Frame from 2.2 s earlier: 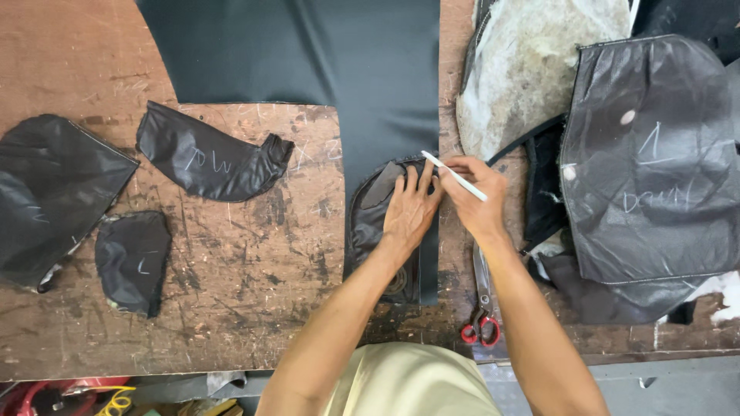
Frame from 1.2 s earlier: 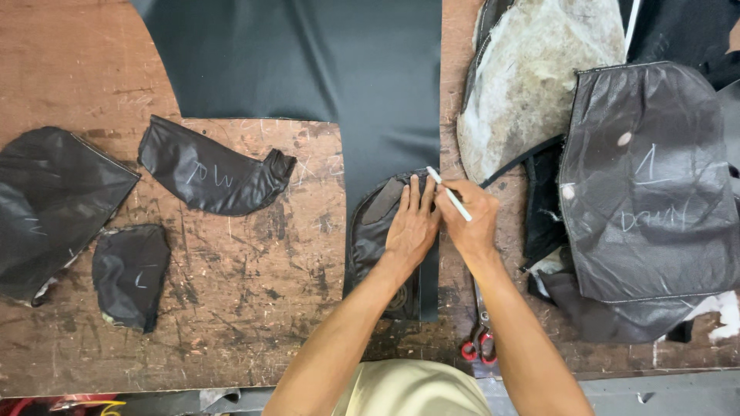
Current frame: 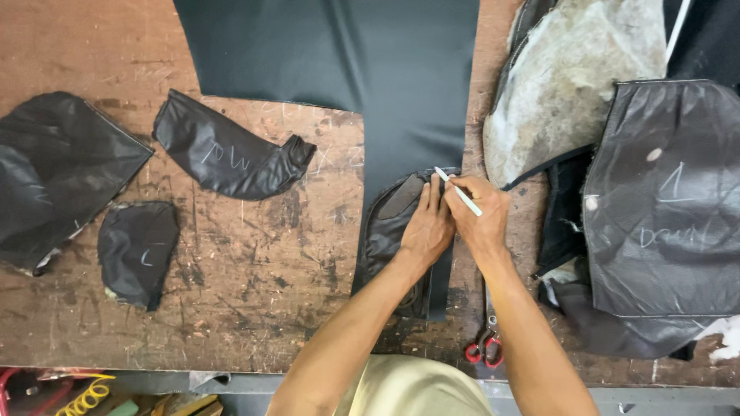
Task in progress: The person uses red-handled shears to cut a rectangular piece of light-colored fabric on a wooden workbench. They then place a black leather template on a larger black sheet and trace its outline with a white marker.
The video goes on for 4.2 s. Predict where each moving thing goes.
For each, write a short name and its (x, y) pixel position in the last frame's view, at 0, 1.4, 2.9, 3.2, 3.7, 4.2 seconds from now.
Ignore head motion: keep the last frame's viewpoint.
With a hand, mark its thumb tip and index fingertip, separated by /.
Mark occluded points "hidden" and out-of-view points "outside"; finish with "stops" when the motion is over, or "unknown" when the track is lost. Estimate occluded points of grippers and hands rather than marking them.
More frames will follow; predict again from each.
white marker: (458, 192) (425, 199) (436, 179) (430, 188) (420, 198) (403, 207)
left hand: (442, 230)/(448, 203) (431, 226)/(417, 192) (434, 233)/(419, 192) (432, 231)/(418, 191) (432, 234)/(417, 196) (427, 238)/(414, 204)
right hand: (445, 185)/(446, 179) (414, 195)/(417, 187) (426, 175)/(427, 168) (419, 183)/(419, 176) (409, 195)/(410, 187) (395, 202)/(394, 194)

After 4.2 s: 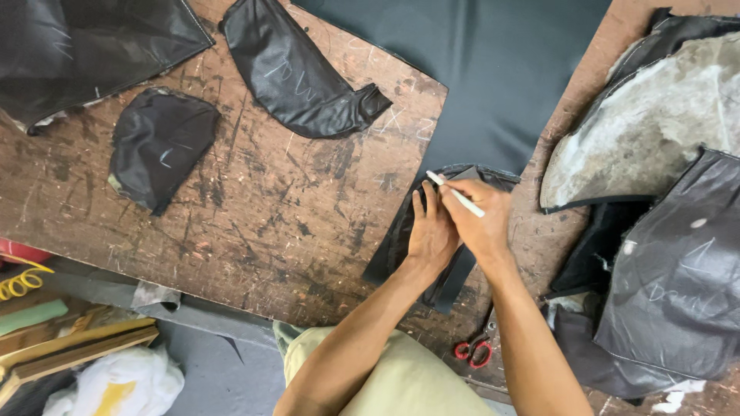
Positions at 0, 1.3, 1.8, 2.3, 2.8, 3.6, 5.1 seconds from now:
white marker: (456, 194) (455, 196) (452, 198) (451, 199) (455, 197) (426, 225) (427, 227)
left hand: (450, 231)/(450, 195) (433, 235)/(432, 200) (440, 240)/(436, 202) (438, 241)/(433, 203) (441, 240)/(438, 196) (446, 235)/(439, 199) (437, 260)/(427, 222)
right hand: (450, 187)/(450, 178) (443, 203)/(448, 187) (440, 205)/(446, 190) (439, 206)/(445, 191) (450, 202)/(451, 186) (414, 226)/(415, 217) (420, 227)/(420, 216)

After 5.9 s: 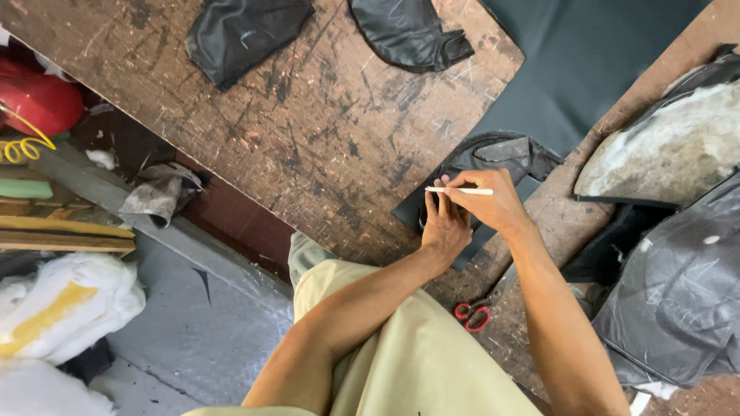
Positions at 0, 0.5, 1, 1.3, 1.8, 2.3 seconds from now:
white marker: (459, 191) (472, 171) (497, 201) (462, 216) (452, 216) (448, 223)
left hand: (463, 231)/(459, 193) (458, 230)/(465, 189) (424, 211)/(442, 179) (419, 217)/(442, 177) (416, 216)/(442, 177) (410, 220)/(440, 178)
right hand: (451, 187)/(451, 182) (462, 171)/(461, 166) (487, 196)/(488, 191) (455, 212)/(456, 207) (445, 214)/(445, 208) (441, 220)/(442, 216)

